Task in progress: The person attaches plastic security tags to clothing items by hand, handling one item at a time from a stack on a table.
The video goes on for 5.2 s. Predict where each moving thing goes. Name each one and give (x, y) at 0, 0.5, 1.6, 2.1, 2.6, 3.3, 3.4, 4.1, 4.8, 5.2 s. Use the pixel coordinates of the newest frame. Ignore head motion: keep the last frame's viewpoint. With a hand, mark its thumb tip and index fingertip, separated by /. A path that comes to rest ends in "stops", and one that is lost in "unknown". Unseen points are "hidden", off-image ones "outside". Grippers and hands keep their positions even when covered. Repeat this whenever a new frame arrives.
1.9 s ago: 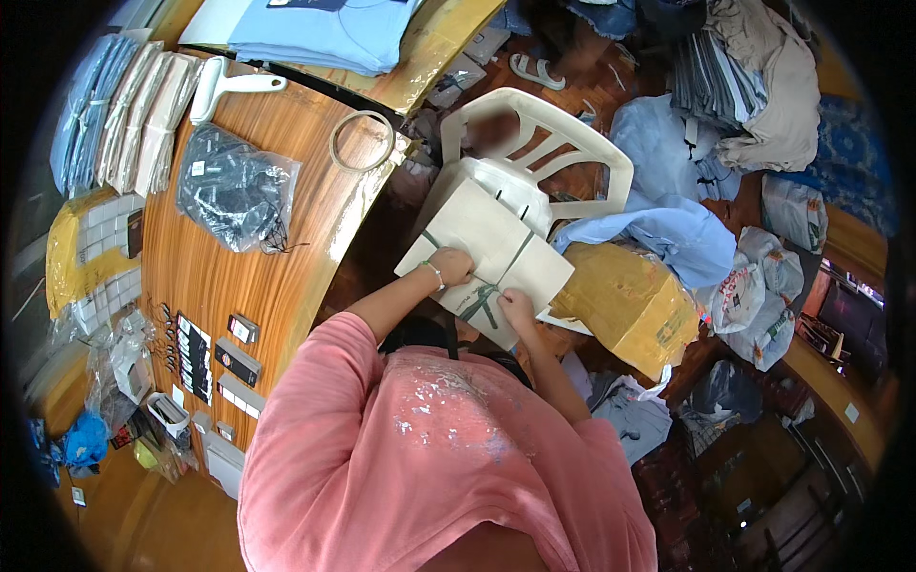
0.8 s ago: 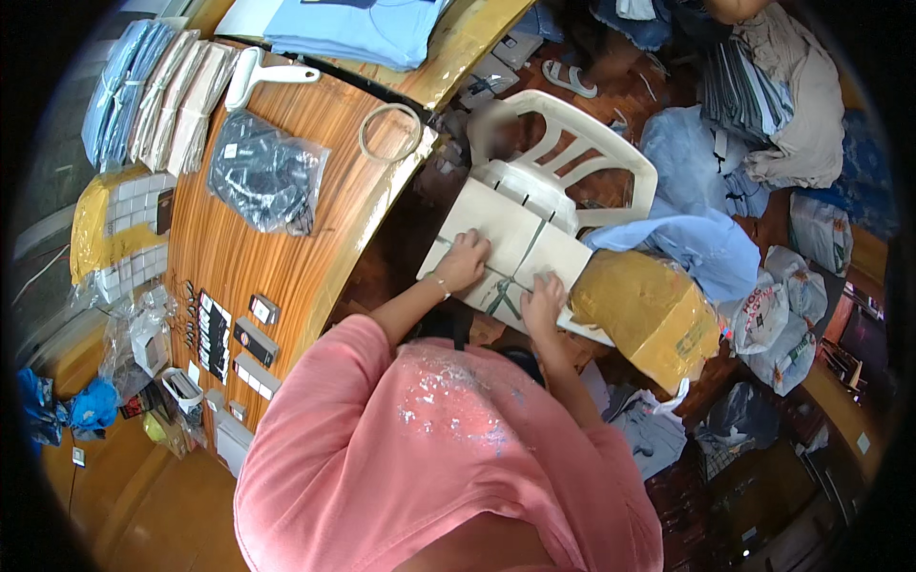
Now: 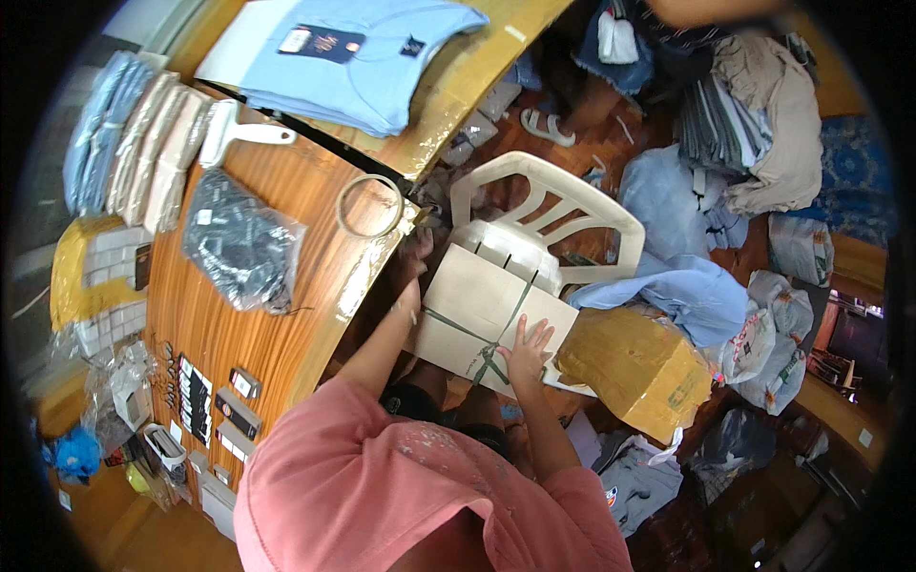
cardboard sheet bundle tied with green ribbon: (490, 319) outside stops
pink striped cloth: hidden (535, 404) (530, 400) (642, 473) (612, 490) (504, 345) (503, 327) (571, 416) (497, 238) (514, 229)
left hand: (419, 273)/(425, 272) (564, 531)/(567, 515) outside/(671, 568) unknown
right hand: (498, 346)/(525, 314) (434, 282)/(425, 266) (680, 245)/(663, 224) unknown

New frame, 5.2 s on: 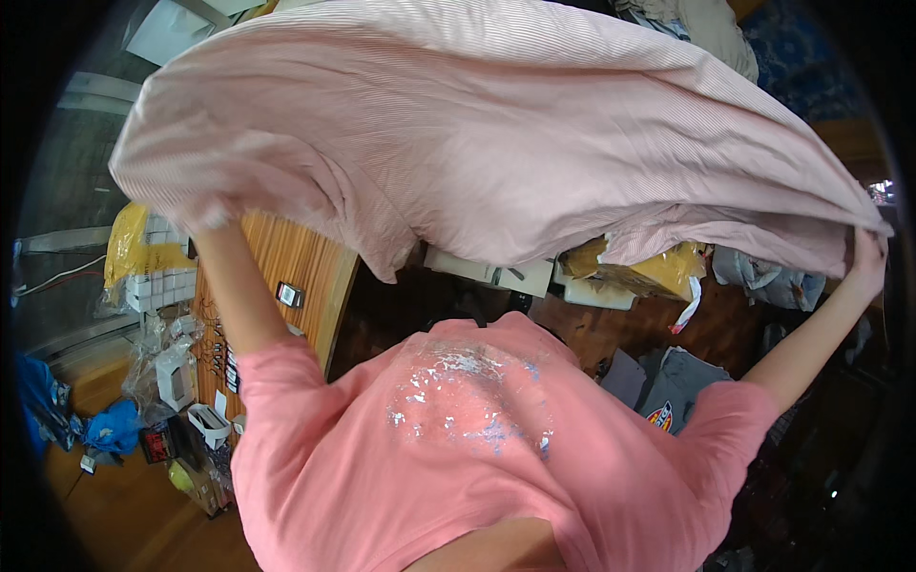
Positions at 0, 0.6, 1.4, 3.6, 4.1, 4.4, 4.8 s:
pink striped cloth: (494, 150) (518, 191) (538, 231) (522, 164) (497, 249) (494, 251) (476, 216)
right hand: (880, 222)/(877, 204) (499, 285)/(489, 285) (536, 357)/(527, 348) (807, 211)/(797, 168) (611, 312)/(597, 304) (573, 343)/(573, 331) (512, 222)/(510, 200)

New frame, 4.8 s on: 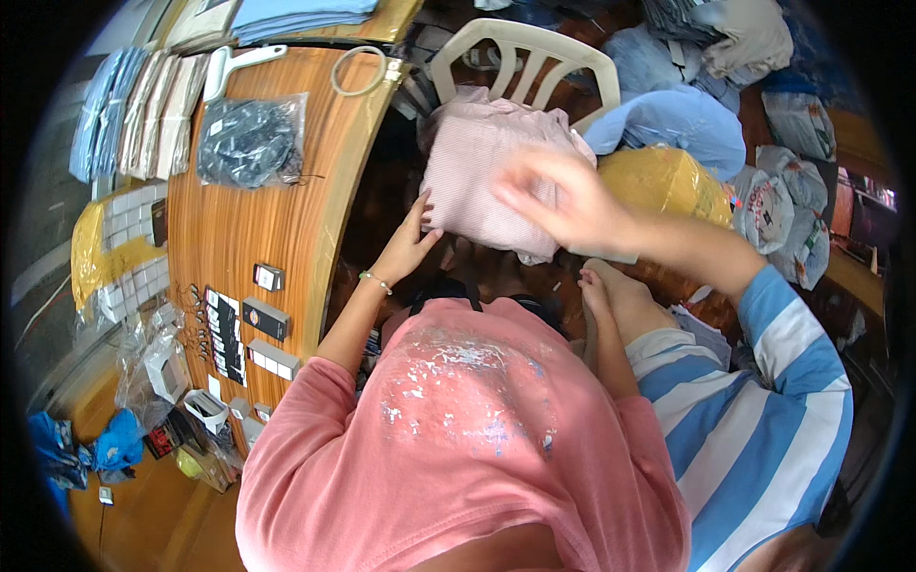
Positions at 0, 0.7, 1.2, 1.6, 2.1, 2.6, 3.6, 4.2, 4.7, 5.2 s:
pink striped cloth: (487, 172) (468, 197) (500, 177) (486, 187) stops
white plastic chair: (522, 74) (522, 74) (522, 74) (538, 75) (544, 80) (548, 82) (536, 93) (534, 98) (522, 97) (523, 95)
left hand: (436, 225)/(427, 187) (362, 184)/(365, 158) (366, 189)/(361, 161) (373, 195)/(358, 159) (380, 162)/(375, 121) (378, 156)/(373, 117) (381, 155)/(375, 118) (379, 157)/(375, 118) stops
right hand: (534, 187)/(534, 162) (442, 167)/(437, 152) (472, 233)/(467, 229) (568, 34)/(581, 29) (570, 37)/(595, 45) (572, 31)/(596, 36) (568, 44)/(594, 52) (566, 54)/(591, 59) stops

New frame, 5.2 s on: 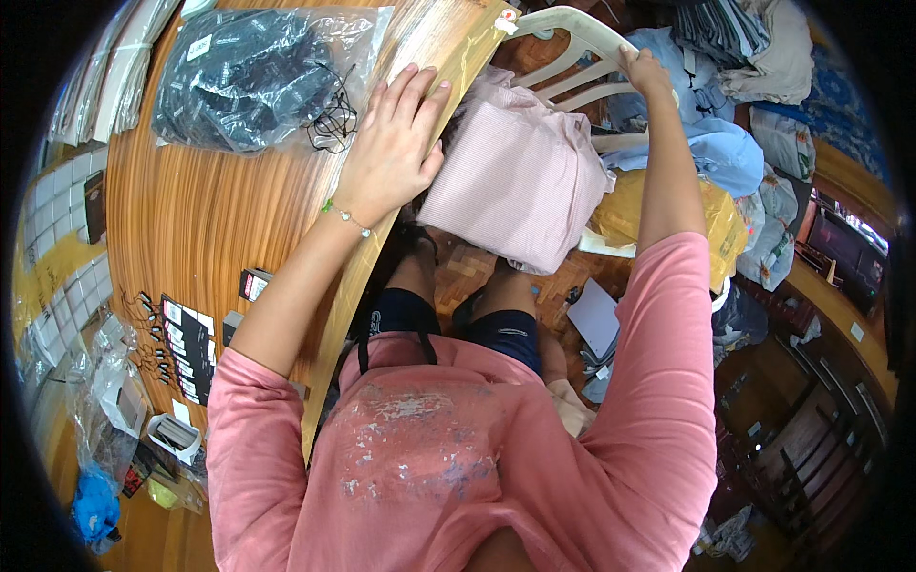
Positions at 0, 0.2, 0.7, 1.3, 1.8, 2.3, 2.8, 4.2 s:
white plastic chair: (568, 79) (567, 79) (581, 82) (581, 82) (570, 85) (579, 87) (579, 87) (574, 202)
light blue garment: (723, 153) (723, 153) (734, 139) (743, 137) (718, 137) stops
left hand: (436, 140)/(447, 85) (437, 139)/(448, 83) (428, 143)/(445, 83) (415, 147)/(429, 86) (428, 138)/(439, 83) (416, 221)/(429, 194) (400, 217)/(398, 170) (410, 213)/(405, 166)
right hand: (620, 47)/(639, 52) (622, 47)/(641, 51) (682, 72)/(692, 68) (705, 96)/(708, 91) (601, 30)/(609, 41) (614, 35)/(613, 41) (633, 52)/(649, 62) (635, 203)/(644, 217)

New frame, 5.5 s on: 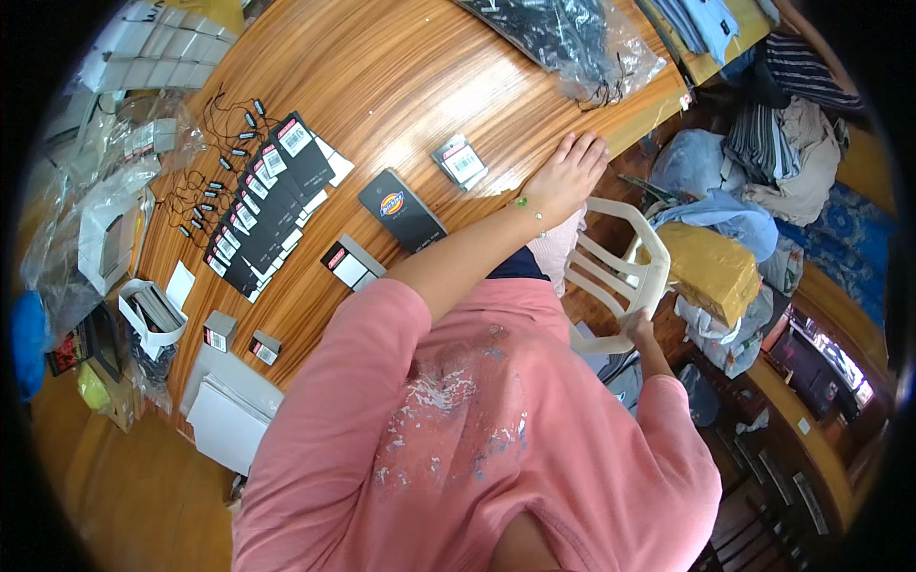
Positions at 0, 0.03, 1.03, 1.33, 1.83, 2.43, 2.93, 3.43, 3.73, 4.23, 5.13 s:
left hand: (586, 185)/(604, 150) (586, 185)/(604, 150) (602, 190)/(609, 169) (432, 364)/(441, 355) (429, 321)/(435, 317) (373, 414)/(349, 417) (386, 416)/(351, 417) (390, 425)/(360, 418) (392, 424)/(363, 417) (385, 426)/(353, 418) (382, 422)/(352, 421)
right hand: (639, 305)/(637, 318) (635, 304)/(635, 316) (610, 194)/(604, 185) (636, 236)/(630, 232) (389, 268)/(371, 261) (562, 109)/(551, 83) (558, 123)/(535, 109) (563, 126)/(543, 116) (563, 129)/(544, 118) (550, 121)/(530, 110) (552, 133)/(532, 121)

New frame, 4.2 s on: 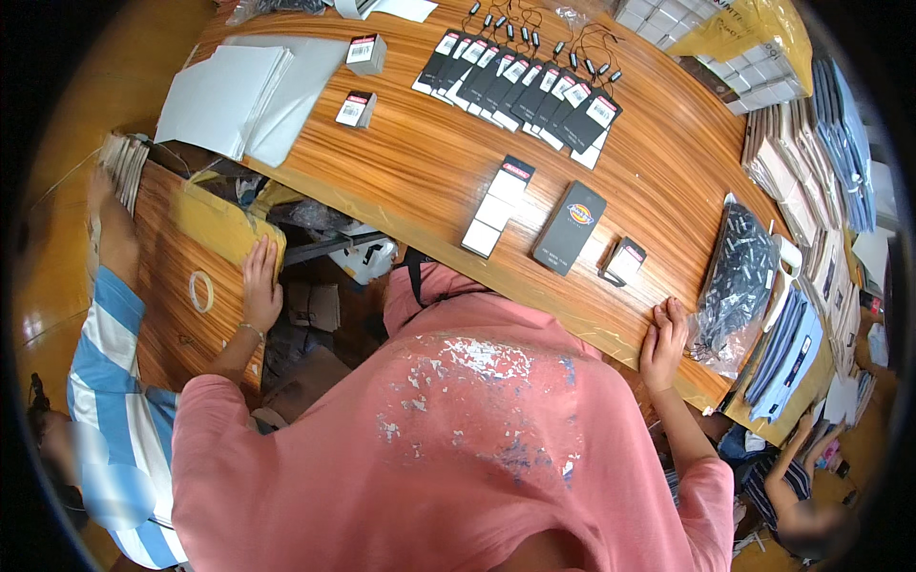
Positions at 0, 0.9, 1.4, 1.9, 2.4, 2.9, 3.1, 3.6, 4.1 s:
left hand: (271, 285)/(273, 242) (275, 280)/(269, 243) (316, 219)/(310, 208) (567, 184)/(578, 175) (576, 198)/(588, 158) (596, 182)/(594, 144) (575, 197)/(582, 162) (314, 513)/(342, 523) (580, 211)/(592, 173)
right hand: (656, 328)/(659, 308) (649, 333)/(654, 313) (652, 330)/(656, 311) (657, 328)/(661, 312) (653, 258)/(656, 245) (657, 261)/(658, 254) (656, 255)/(657, 245) (661, 258)/(661, 249) (649, 258)/(654, 244)

